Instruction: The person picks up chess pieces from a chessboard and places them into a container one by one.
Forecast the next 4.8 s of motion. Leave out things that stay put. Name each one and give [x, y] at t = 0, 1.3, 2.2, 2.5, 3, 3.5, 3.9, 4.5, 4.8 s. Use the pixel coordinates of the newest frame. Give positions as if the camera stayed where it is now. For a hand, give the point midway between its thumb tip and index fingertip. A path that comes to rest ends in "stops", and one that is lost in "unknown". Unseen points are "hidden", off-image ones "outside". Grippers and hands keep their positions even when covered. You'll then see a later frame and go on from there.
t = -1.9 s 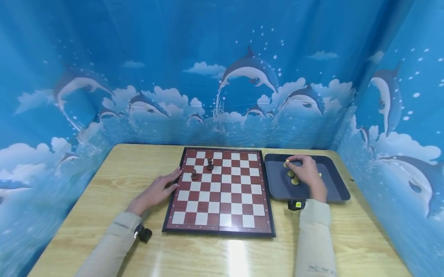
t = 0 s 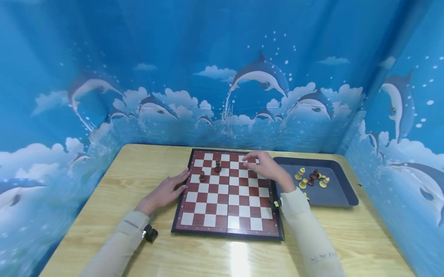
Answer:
tall dark brown chess piece: [218, 166] [218, 162] [251, 162] [258, 163] [272, 161] [286, 164] [291, 168] [295, 172] [295, 174]
right hand: [243, 162] [218, 157] [249, 160] [258, 160] [271, 161] [285, 160] [291, 163] [295, 168] [295, 170]

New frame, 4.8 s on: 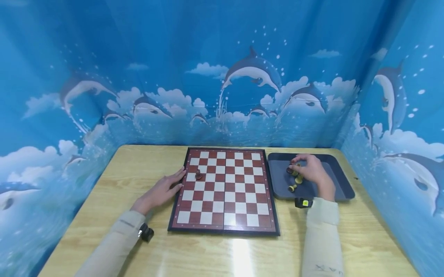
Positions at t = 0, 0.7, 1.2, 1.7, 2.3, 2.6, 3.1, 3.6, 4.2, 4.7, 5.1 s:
right hand: [291, 165] [291, 169] [292, 165] [287, 161] [273, 164] [266, 163] [236, 165] [215, 162] [201, 169] [197, 173] [195, 174]

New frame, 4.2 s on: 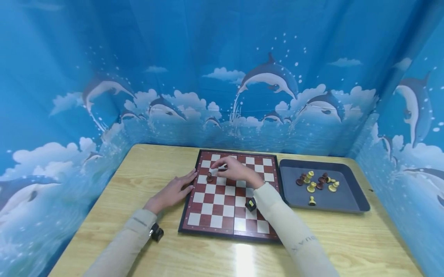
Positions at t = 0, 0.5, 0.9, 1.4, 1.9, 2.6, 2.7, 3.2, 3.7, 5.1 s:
dark brown chess pawn: [210, 178] [210, 178] [209, 178] [212, 172] [220, 173] [235, 178] [235, 178] [245, 178] [268, 172] [303, 177]
right hand: [213, 171] [208, 176] [207, 177] [210, 169] [217, 171] [232, 175] [233, 175] [243, 173] [266, 167] [301, 174]

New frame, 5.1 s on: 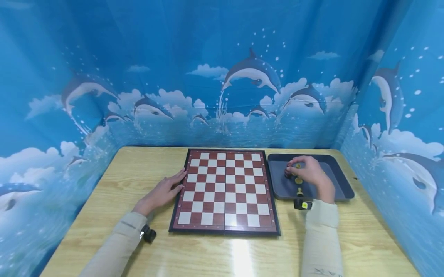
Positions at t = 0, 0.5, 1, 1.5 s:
dark brown chess pawn: [289, 169] [294, 171] [286, 181] [286, 181]

